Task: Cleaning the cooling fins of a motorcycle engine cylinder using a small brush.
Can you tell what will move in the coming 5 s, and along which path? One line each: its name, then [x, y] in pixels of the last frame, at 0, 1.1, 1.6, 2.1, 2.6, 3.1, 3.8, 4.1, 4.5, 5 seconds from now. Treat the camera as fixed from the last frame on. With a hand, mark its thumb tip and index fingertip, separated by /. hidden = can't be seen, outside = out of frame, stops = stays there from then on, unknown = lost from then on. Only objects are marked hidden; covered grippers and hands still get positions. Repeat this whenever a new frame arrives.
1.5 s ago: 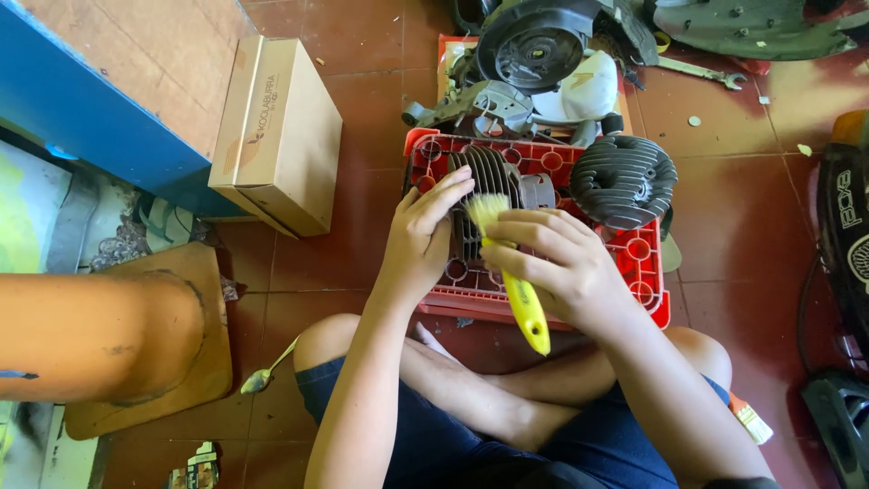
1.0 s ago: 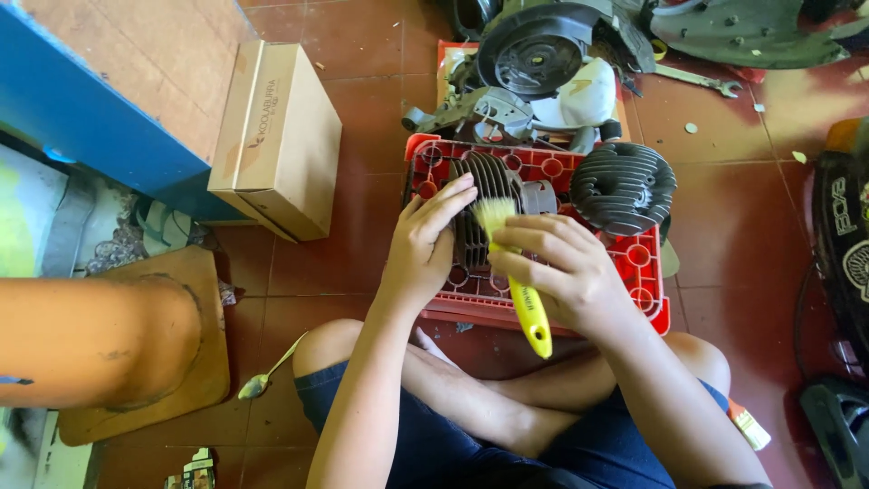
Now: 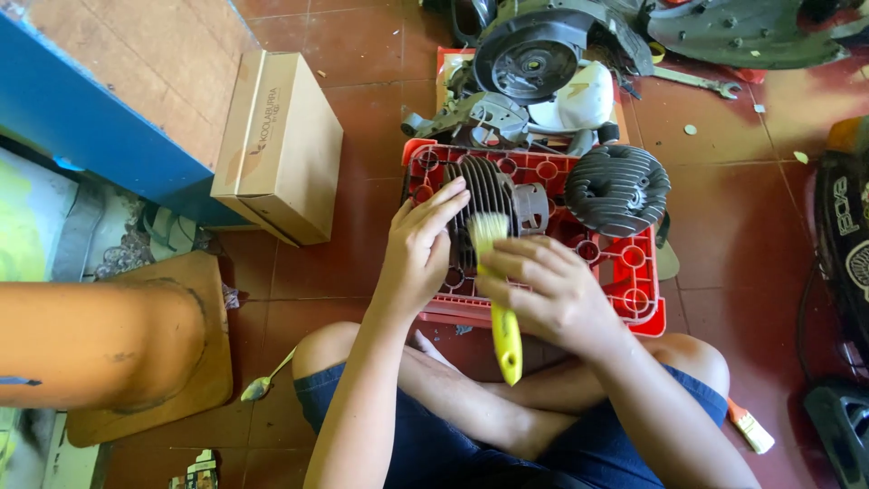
yellow-handled paintbrush: [501, 299] [504, 337] [525, 310] [517, 240] [523, 209] [534, 236] [547, 282] [536, 275] [536, 263] [543, 251]
finned engine cylinder barrel: [483, 215] [487, 212] [486, 212] [487, 218] [487, 222] [479, 220] [480, 215] [477, 216] [479, 215] [461, 204]
left hand: [439, 227]/[475, 194] [448, 221]/[476, 192] [454, 222]/[469, 190] [451, 223]/[463, 192] [451, 223]/[466, 193] [461, 230]/[465, 192] [461, 219]/[464, 184] [464, 227]/[421, 193] [468, 212]/[436, 177] [421, 184]/[412, 171]
right hand: [485, 288]/[480, 282] [491, 326]/[479, 318] [509, 294]/[495, 285] [498, 239]/[494, 226] [512, 216]/[503, 203] [515, 245]/[506, 231] [528, 285]/[518, 276] [518, 273]/[511, 266] [519, 259]/[508, 248] [511, 247]/[503, 233]

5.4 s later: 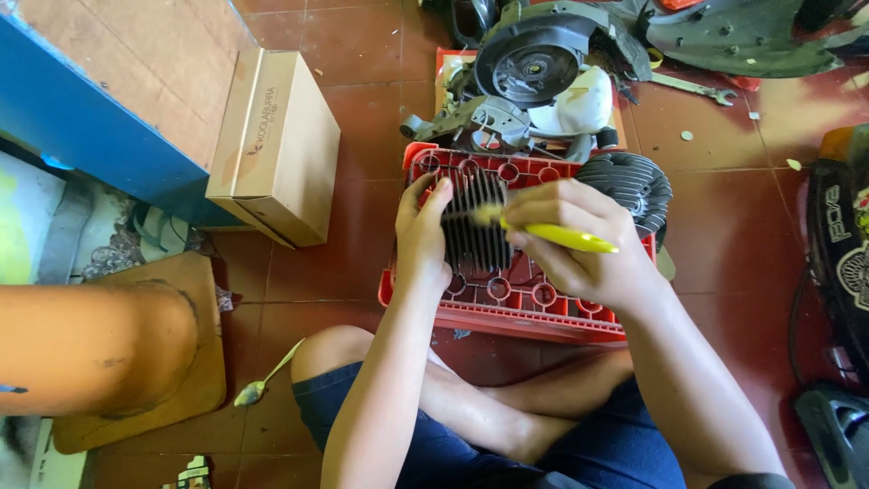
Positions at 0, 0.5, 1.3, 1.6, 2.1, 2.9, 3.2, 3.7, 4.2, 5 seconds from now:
yellow-handled paintbrush: [540, 230] [557, 192] [567, 194] [527, 193] [525, 184] [527, 209] [531, 195] [535, 222] [543, 220] [515, 223]
finned engine cylinder barrel: [477, 220] [491, 209] [500, 205] [499, 206] [499, 206] [500, 206] stops
left hand: [441, 175]/[427, 172] [475, 152]/[459, 151] [473, 168]/[491, 150] [468, 176]/[485, 154] [466, 180]/[487, 155] [467, 176]/[487, 160] [467, 177]/[486, 164] [466, 177]/[484, 165] [472, 179]/[489, 168] [472, 181]/[490, 166]
right hand: [510, 234]/[506, 224] [534, 198]/[532, 188] [535, 203]/[534, 195] [508, 199]/[507, 187] [500, 196]/[499, 186] [509, 212]/[505, 200] [512, 195]/[510, 178] [514, 225]/[512, 210] [517, 226]/[516, 208] [499, 228]/[496, 214]

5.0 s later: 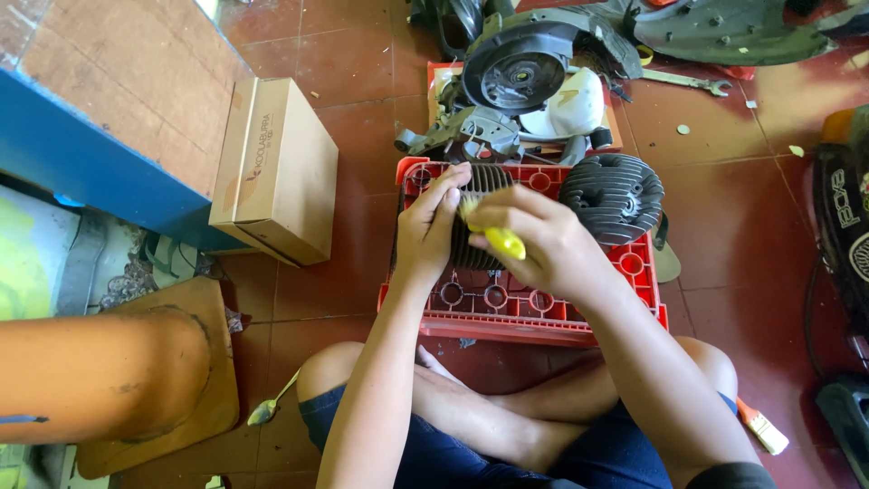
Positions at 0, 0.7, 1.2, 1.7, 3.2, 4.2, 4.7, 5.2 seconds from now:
yellow-handled paintbrush: [490, 230] [523, 218] [518, 227] [524, 240] [508, 217] [490, 288] [492, 298] [489, 301]
left hand: [453, 190]/[470, 175] [453, 190]/[470, 174] [451, 190]/[468, 174] [451, 188]/[468, 173] [451, 192]/[469, 173] [445, 222]/[451, 193] [453, 233]/[452, 204] [458, 243]/[453, 221]
right hand: [476, 236]/[472, 222] [502, 222]/[497, 203] [496, 229]/[492, 213] [505, 243]/[499, 228] [486, 223]/[480, 208] [479, 270]/[462, 268] [485, 279]/[467, 284] [482, 288]/[465, 291]

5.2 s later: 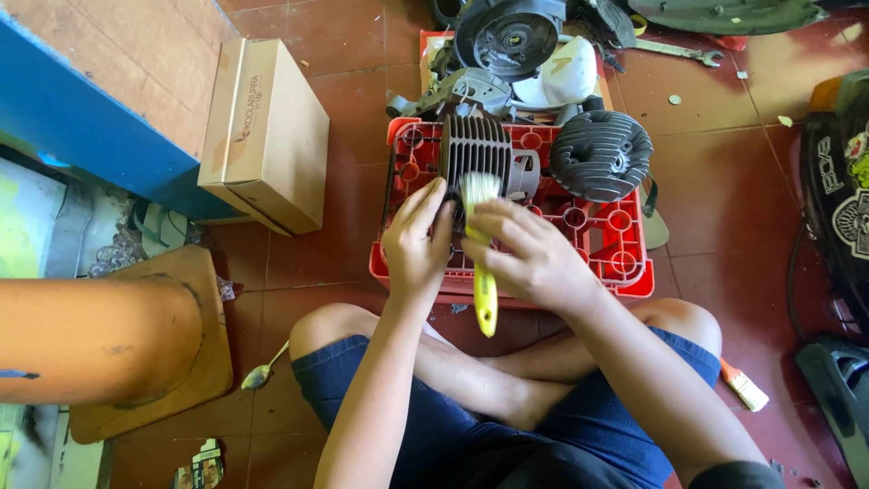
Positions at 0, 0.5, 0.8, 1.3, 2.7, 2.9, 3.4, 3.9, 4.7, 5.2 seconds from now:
yellow-handled paintbrush: [482, 255] [487, 280] [484, 247] [460, 268] [523, 253] [524, 206] [505, 220] [476, 267] [493, 269] [492, 289]
left hand: [451, 203]/[446, 180] [450, 209]/[443, 185] [438, 215]/[442, 195] [426, 214]/[442, 191] [386, 199]/[428, 180] [391, 200]/[435, 177] [415, 199]/[440, 180] [448, 202]/[475, 182] [491, 187]/[483, 166] [491, 174]/[486, 160]
right hand: [475, 244]/[458, 245] [480, 266]/[464, 267] [475, 237]/[463, 233] [446, 267]/[443, 259] [488, 247]/[484, 241] [496, 196]/[502, 186] [489, 215]/[479, 203] [463, 261]/[458, 258] [474, 265]/[466, 254] [479, 287]/[471, 274]

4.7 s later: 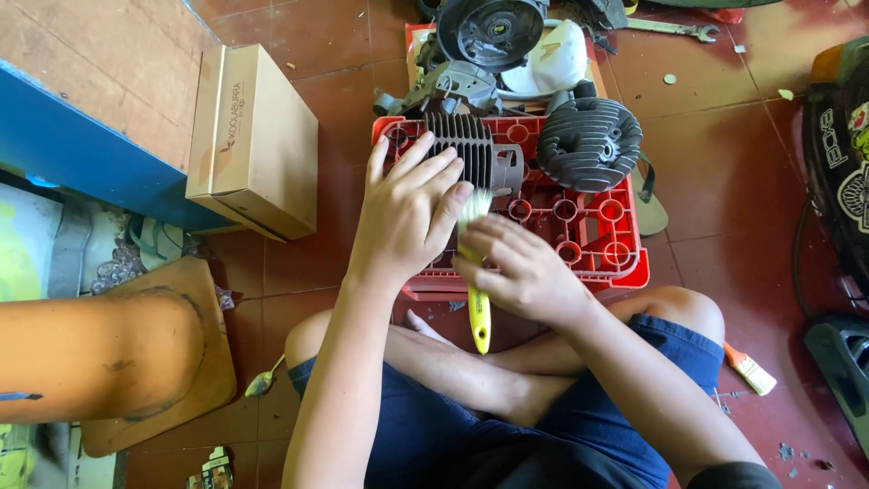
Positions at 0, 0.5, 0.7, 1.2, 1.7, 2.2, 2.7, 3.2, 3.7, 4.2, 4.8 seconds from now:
yellow-handled paintbrush: [477, 270] [477, 291] [480, 268] [470, 268] [466, 280] [463, 291] [461, 291] [458, 286] [466, 279] [468, 277] [472, 293]
left hand: [468, 187]/[461, 164] [467, 173]/[465, 157] [467, 164]/[460, 157] [443, 163]/[459, 158] [442, 216]/[459, 184] [436, 240]/[460, 198] [420, 239]/[448, 195] [410, 237]/[444, 195] [424, 242]/[454, 203] [418, 231]/[446, 197] [421, 227]/[449, 197]
right hand: [457, 267]/[448, 257] [463, 290]/[455, 276] [463, 268]/[456, 255] [454, 264]/[443, 257] [453, 279]/[441, 273] [453, 286]/[439, 282] [450, 281]/[428, 279] [445, 284]/[429, 279] [454, 276]/[444, 276] [457, 276]/[447, 274] [460, 290]/[448, 289]

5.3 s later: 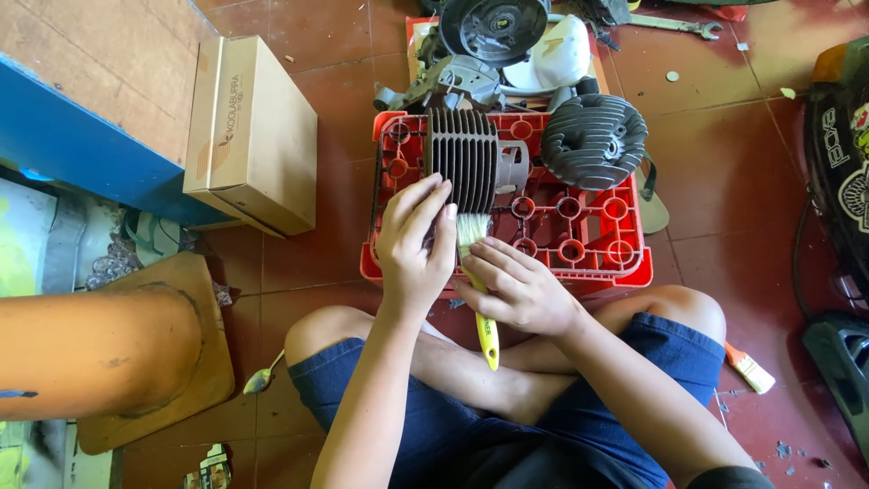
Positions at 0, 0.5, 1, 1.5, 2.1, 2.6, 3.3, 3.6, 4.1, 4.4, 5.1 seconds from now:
yellow-handled paintbrush: [482, 289] [480, 288] [484, 279] [488, 271] [503, 263] [495, 260] [482, 205] [473, 155] [476, 144] [460, 120] [474, 131]
finned engine cylinder barrel: [464, 163] [467, 162] [467, 164] [467, 158] [474, 148] [463, 167] [464, 162] [467, 167] [463, 159] [460, 155] [454, 150]
left hand: [452, 204]/[450, 182] [446, 185]/[425, 162] [450, 176]/[429, 145] [442, 164]/[414, 135] [435, 125]/[413, 120] [429, 130]/[413, 125] [427, 108]/[417, 109] [437, 105]/[431, 105] [424, 115]/[439, 97] [409, 132]/[436, 109] [402, 132]/[433, 95]
right hand: [469, 288]/[456, 286] [465, 288]/[449, 285] [468, 276]/[455, 275] [469, 265]/[456, 265] [477, 253]/[469, 260] [476, 254]/[463, 241] [469, 196]/[455, 175] [461, 154]/[453, 133] [466, 152]/[460, 134] [449, 129]/[440, 106] [460, 143]/[452, 123]

